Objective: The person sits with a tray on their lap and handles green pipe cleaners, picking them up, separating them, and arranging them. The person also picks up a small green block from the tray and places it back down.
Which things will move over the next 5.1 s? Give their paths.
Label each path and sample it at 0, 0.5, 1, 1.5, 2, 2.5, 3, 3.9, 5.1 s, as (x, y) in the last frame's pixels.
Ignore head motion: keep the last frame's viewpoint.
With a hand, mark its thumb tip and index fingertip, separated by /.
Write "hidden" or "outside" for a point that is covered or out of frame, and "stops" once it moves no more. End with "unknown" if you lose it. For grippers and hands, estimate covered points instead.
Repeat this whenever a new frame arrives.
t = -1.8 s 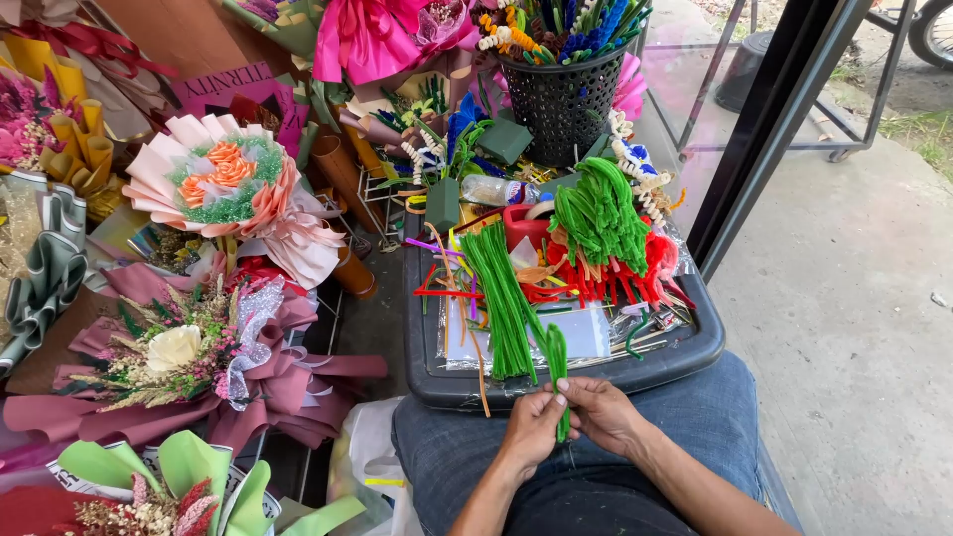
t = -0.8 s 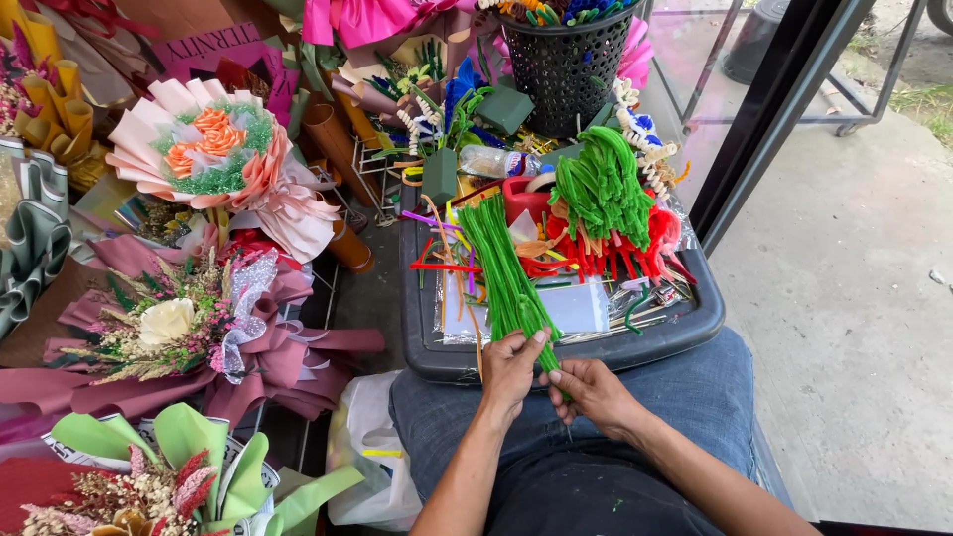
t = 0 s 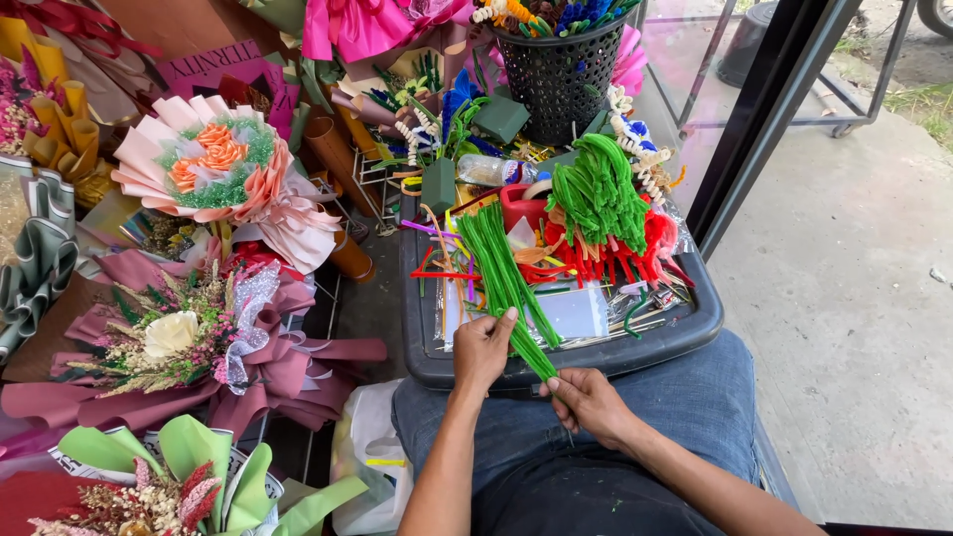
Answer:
folded green pipe cleaner leaf: (530, 350) (532, 352) (534, 353) (539, 352) (537, 368) (540, 377) (550, 373) (552, 347) (541, 344)
left hand: (513, 317)/(496, 351) (522, 317)/(497, 350) (526, 319)/(498, 345) (542, 327)/(551, 344) (535, 320)/(548, 332) (544, 323)/(563, 325) (546, 320)/(562, 318) (576, 350)/(578, 369) (540, 319)/(550, 332)
right hand: (549, 379)/(542, 397) (545, 388)/(548, 408) (546, 384)/(544, 404) (548, 379)/(550, 399) (551, 357)/(538, 368) (546, 368)/(541, 383) (544, 362)/(542, 381) (556, 354)/(550, 379) (555, 370)/(557, 386)

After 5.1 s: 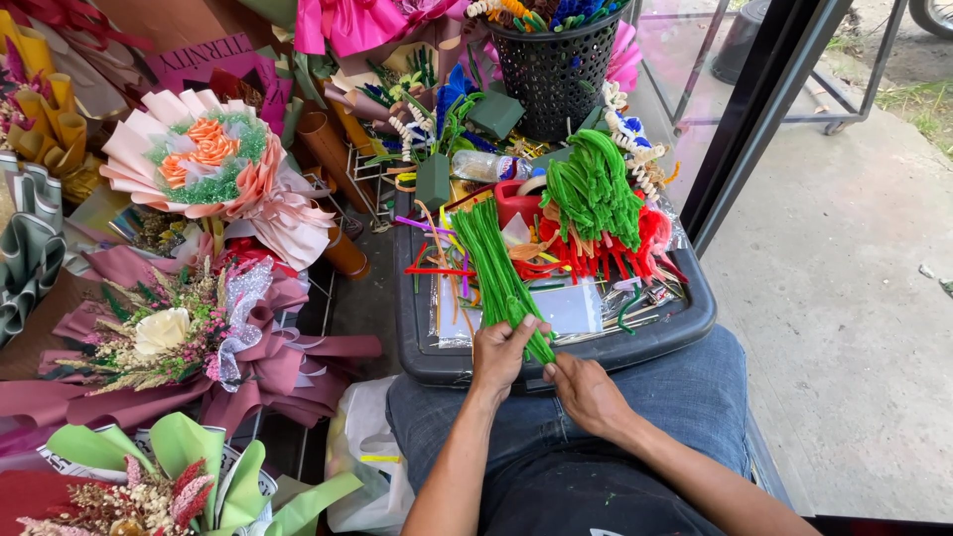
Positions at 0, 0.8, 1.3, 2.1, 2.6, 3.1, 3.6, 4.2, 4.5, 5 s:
folded green pipe cleaner leaf: (536, 341) (556, 378) (562, 357) (562, 354) (551, 348) (573, 378) (551, 348) (561, 380) (551, 383) (554, 386)
left hand: (535, 316)/(546, 329) (557, 378)/(557, 372) (551, 371)/(548, 366) (557, 368)/(554, 360) (544, 362)/(543, 353) (565, 394)/(567, 397) (541, 358)/(549, 351) (553, 385)/(551, 397) (548, 382)/(547, 391) (545, 388)/(544, 396)
right hand: (550, 367)/(553, 383) (563, 373)/(565, 395) (565, 357)/(568, 357) (566, 350)/(564, 352) (558, 358)/(559, 353) (565, 373)/(571, 375) (554, 363)/(553, 361) (558, 366)/(567, 374) (553, 375)/(554, 379) (554, 393)/(566, 395)

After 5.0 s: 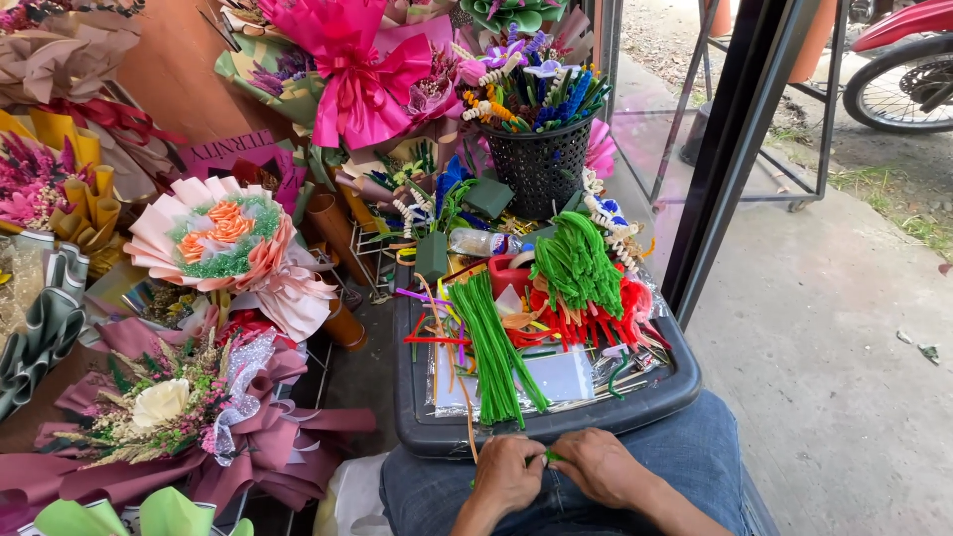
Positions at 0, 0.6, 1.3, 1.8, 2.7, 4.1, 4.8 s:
folded green pipe cleaner leaf: (549, 456) (544, 402) (561, 413) (567, 416) (565, 406) (555, 289) (552, 264)
left hand: (541, 458)/(541, 467) (549, 428)/(554, 426) (558, 447)/(563, 468) (554, 449)/(544, 482) (553, 440)/(545, 465) (534, 434)/(549, 448) (540, 446)/(552, 463)
right hand: (550, 462)/(562, 465) (572, 432)/(563, 440) (558, 433)/(556, 427) (551, 424)/(563, 442) (542, 438)/(533, 434) (569, 326)/(569, 325) (566, 262)/(573, 273)

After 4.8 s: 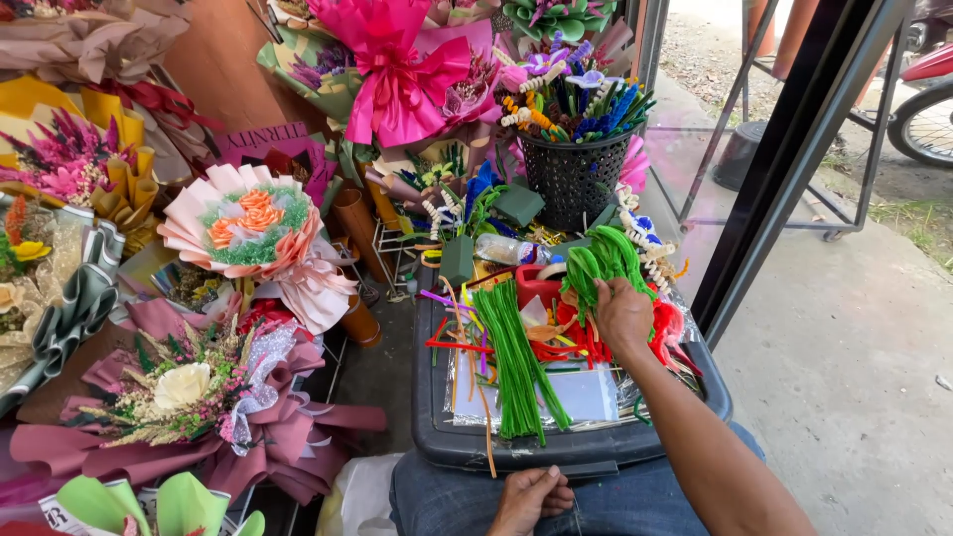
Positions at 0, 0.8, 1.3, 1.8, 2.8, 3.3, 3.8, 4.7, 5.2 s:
right hand: (599, 278)/(604, 289) (591, 289)/(610, 318) (593, 310)/(612, 309) (551, 409)/(563, 406) (566, 404)/(568, 413) (539, 392)/(549, 379) (560, 389)/(553, 383) (519, 394)/(524, 401) (541, 386)/(549, 390)

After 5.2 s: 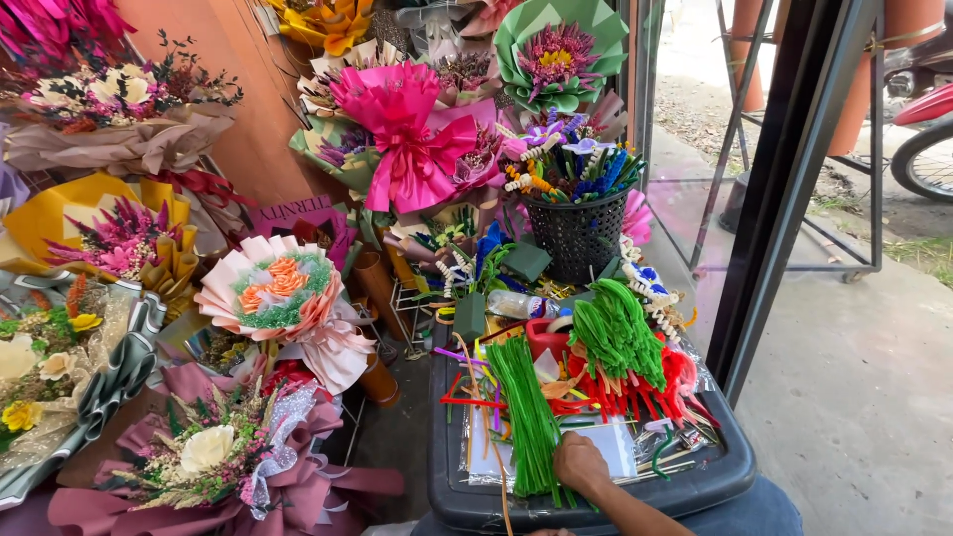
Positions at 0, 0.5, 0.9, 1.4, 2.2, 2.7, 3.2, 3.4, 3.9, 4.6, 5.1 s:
small bunch of green pipe cleaners: (548, 429) (555, 426) (561, 418) (564, 395) (538, 436) (522, 449) (532, 455) (532, 459) (540, 460) (587, 461) (626, 488)
right hand: (558, 446)/(568, 450) (557, 448)/(561, 456) (567, 445)/(566, 440) (584, 417)/(584, 426) (571, 470)/(552, 469) (581, 494)/(561, 468) (578, 517)/(563, 489) outside/(578, 510) outside/(574, 523) (589, 513)/(585, 518) (623, 478)/(615, 489)

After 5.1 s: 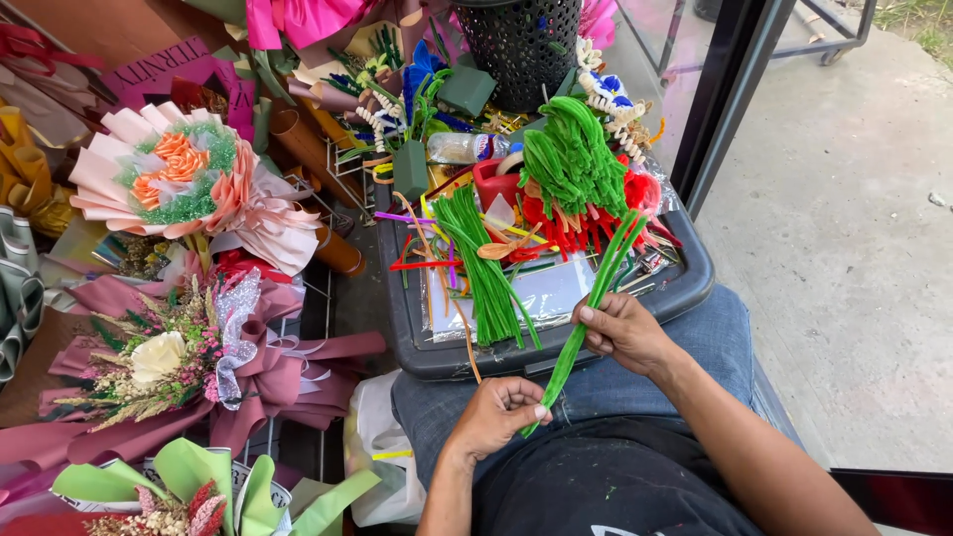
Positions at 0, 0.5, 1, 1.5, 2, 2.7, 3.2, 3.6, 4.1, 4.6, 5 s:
small bunch of green pipe cleaners: (584, 320) (580, 309) (557, 326) (543, 338) (542, 323) (552, 357) (537, 356) (543, 355) (544, 351) (534, 351) (530, 335)
left hand: (547, 411)/(547, 402) (558, 348)/(555, 339) (536, 348)/(540, 339) (535, 345)/(539, 344) (532, 338)/(543, 338) (549, 345)/(555, 352) (533, 337)/(532, 354) (531, 334)/(533, 341) (535, 331)/(538, 339) (536, 319)/(543, 326) (524, 323)/(528, 330)
right hand: (581, 312)/(573, 323) (555, 325)/(557, 335) (584, 299)/(588, 307) (551, 340)/(546, 338) (557, 316)/(552, 315) (536, 322)/(530, 314) (542, 358)/(538, 347) (547, 360)/(547, 363) (552, 356)/(550, 363) (538, 350)/(535, 367) (540, 355)/(541, 371)

